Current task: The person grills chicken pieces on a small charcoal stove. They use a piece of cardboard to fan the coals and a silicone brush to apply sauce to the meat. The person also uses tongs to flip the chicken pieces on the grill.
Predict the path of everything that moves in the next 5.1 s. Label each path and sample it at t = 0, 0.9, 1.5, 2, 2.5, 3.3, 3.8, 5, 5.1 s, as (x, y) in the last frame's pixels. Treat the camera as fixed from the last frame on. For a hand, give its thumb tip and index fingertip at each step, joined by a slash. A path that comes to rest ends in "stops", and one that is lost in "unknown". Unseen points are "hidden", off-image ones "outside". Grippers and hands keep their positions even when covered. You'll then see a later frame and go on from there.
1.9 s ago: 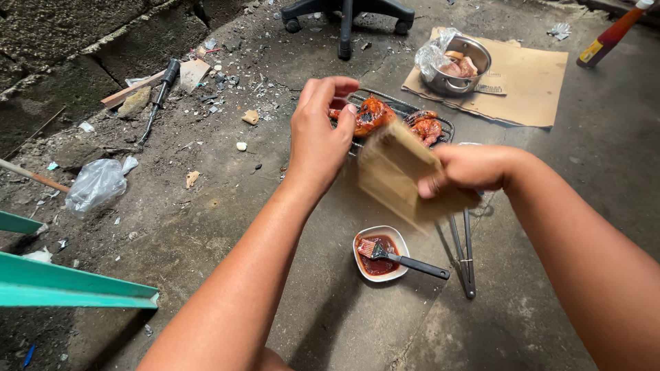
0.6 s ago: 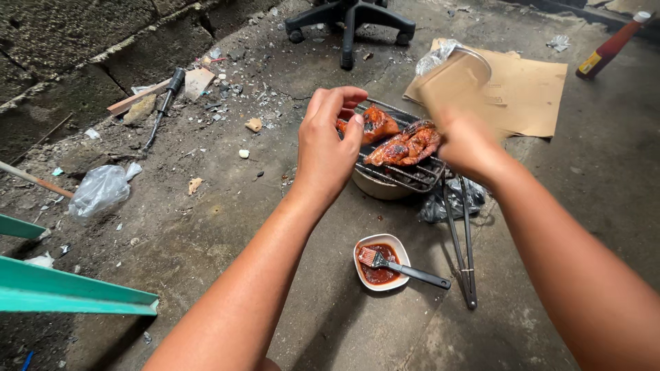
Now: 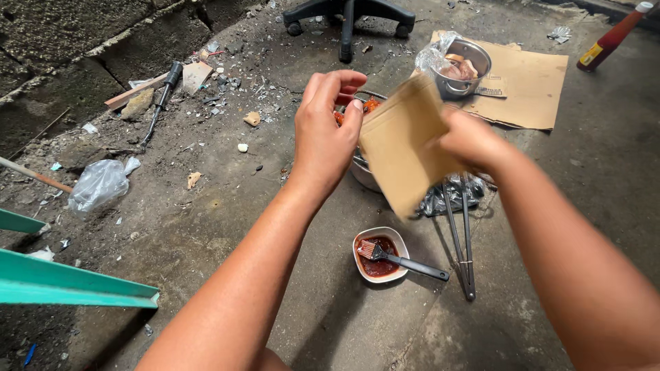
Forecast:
folded brown cardboard fan: (405, 144) (431, 108) (396, 155) (467, 80) (404, 144) (440, 109) (390, 172) (486, 88) (397, 169)
left hand: (355, 102)/(359, 80) (360, 101)/(366, 78) (364, 99)/(373, 76) (364, 104)/(371, 80) (372, 105)/(381, 81) (372, 105)/(379, 81) (372, 106)/(382, 80) (378, 108)/(387, 85) (379, 106)/(391, 82)
right hand: (438, 147)/(437, 129) (436, 157)/(415, 135) (434, 149)/(425, 129) (449, 137)/(448, 95) (416, 174)/(403, 145) (436, 152)/(423, 130) (413, 175)/(402, 152) (454, 147)/(454, 106) (418, 177)/(406, 160)

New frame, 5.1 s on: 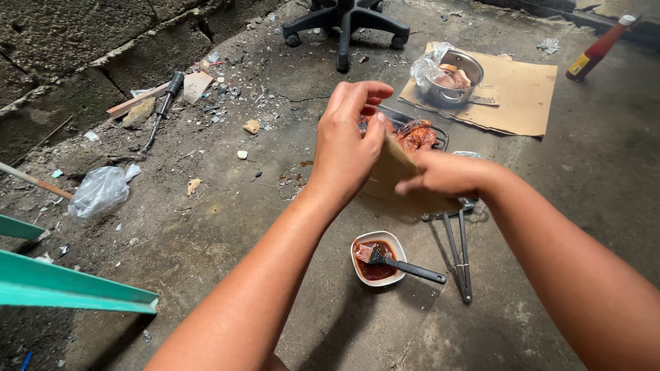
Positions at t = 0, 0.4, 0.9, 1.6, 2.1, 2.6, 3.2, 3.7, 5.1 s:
folded brown cardboard fan: (394, 175) (404, 153) (386, 197) (477, 93) (403, 144) (383, 199) (481, 110) (453, 109) (389, 170)
left hand: (376, 114)/(387, 91) (378, 113)/(390, 88) (383, 115)/(394, 91) (384, 120)/(393, 97) (380, 123)/(390, 99) (390, 106)/(397, 84) (403, 91)/(407, 67) (400, 115)/(403, 94) (376, 85)/(378, 71)
right hand: (415, 183)/(403, 167) (428, 176)/(412, 151) (409, 180)/(399, 166) (445, 147)/(439, 121) (422, 174)/(414, 143) (397, 203)/(383, 189) (472, 151)/(477, 124) (436, 157)/(438, 122) (421, 171)/(414, 154)

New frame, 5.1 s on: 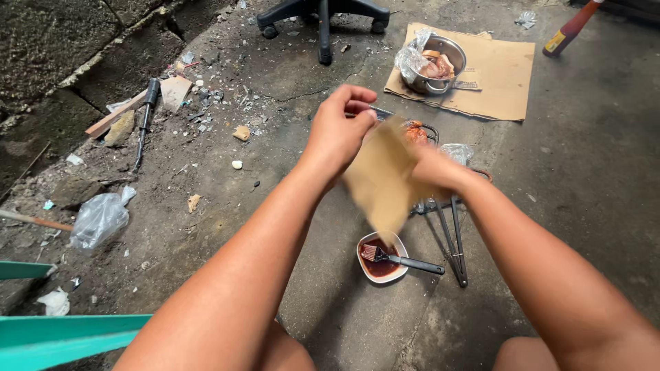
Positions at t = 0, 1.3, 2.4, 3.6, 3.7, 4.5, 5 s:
folded brown cardboard fan: (385, 175) (453, 115) (398, 151) (388, 182) (437, 116) (432, 117) (470, 116)
left hand: (371, 116)/(371, 99) (389, 138)/(387, 125) (386, 140)/(384, 125) (389, 147)/(387, 132) (388, 148)/(385, 133) (383, 144)/(382, 128) (387, 146)/(387, 131)
right hand: (415, 175)/(407, 157) (421, 153)/(429, 129) (410, 162)/(409, 137) (408, 183)/(406, 165) (431, 159)/(438, 128) (432, 158)/(431, 130) (432, 160)/(425, 128)

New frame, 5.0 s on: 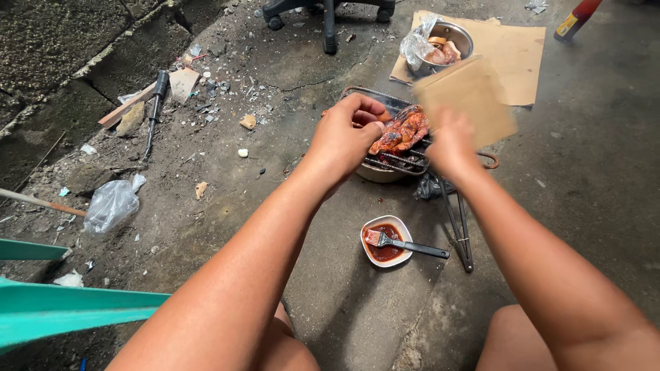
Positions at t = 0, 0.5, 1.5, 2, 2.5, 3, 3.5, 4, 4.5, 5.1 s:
folded brown cardboard fan: (467, 101) (395, 165) (389, 172) (430, 106) (446, 105) (393, 171) (369, 209) (391, 170) (424, 102) (411, 106)
left hand: (380, 126)/(380, 112) (386, 123)/(386, 110) (389, 125)/(388, 113) (388, 127)/(387, 116) (389, 126)/(386, 116) (386, 129)/(385, 117) (388, 132)/(386, 121) (395, 129)/(393, 118) (393, 125)/(393, 114) (389, 124)/(390, 113)
right hand: (430, 146)/(422, 114) (401, 172)/(387, 148) (407, 163)/(402, 146) (429, 144)/(433, 114) (414, 147)/(407, 115) (400, 177)/(386, 160) (397, 185)/(385, 173) (406, 161)/(399, 133) (426, 138)/(431, 113) (396, 139)/(392, 128)

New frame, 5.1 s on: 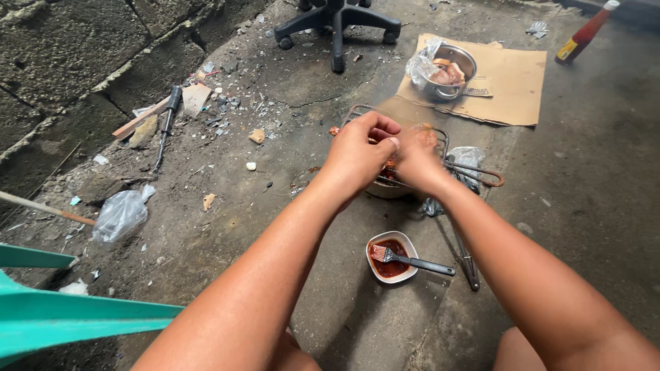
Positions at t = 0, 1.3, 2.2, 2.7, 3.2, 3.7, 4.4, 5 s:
folded brown cardboard fan: (415, 126) (400, 179) (373, 217) (394, 180) (435, 123) (470, 123) (400, 169) (466, 124)
right hand: (400, 157)/(396, 147) (409, 186)/(395, 164) (397, 197)/(387, 183) (405, 174)/(396, 153) (440, 158)/(442, 132) (442, 155)/(449, 124) (413, 168)/(408, 150) (437, 148)/(440, 121)

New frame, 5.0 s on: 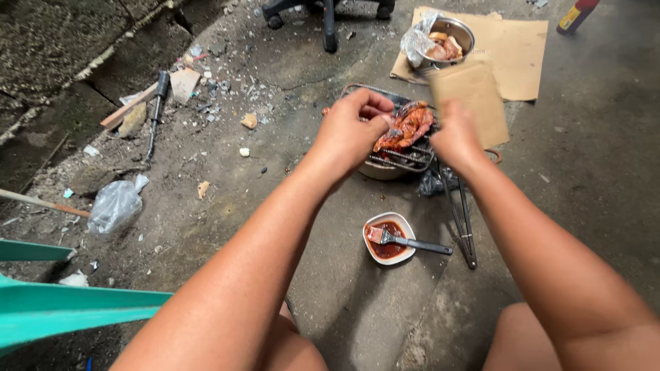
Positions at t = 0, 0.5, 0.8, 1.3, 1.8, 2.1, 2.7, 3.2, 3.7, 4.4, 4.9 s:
folded brown cardboard fan: (469, 103) (412, 147) (454, 90) (446, 98) (393, 161) (475, 90) (382, 186) (372, 212) (369, 197) (354, 173) (353, 191)
left hand: (387, 119)/(388, 108) (387, 120)/(389, 108) (388, 121)/(388, 110) (387, 122)/(389, 111) (387, 125)/(387, 114) (385, 129)/(386, 118) (391, 128)/(393, 118) (394, 125)/(396, 113) (407, 140)/(406, 130) (351, 145)/(360, 133) (362, 171)/(365, 156)
right hand: (439, 129)/(442, 100) (401, 163)/(396, 140) (446, 128)/(452, 97) (424, 139)/(414, 118) (397, 167)/(387, 149) (446, 135)/(450, 106) (397, 180)/(385, 170) (397, 186)/(386, 172) (396, 169)/(383, 152) (381, 169)/(381, 150) (431, 260)/(439, 250)

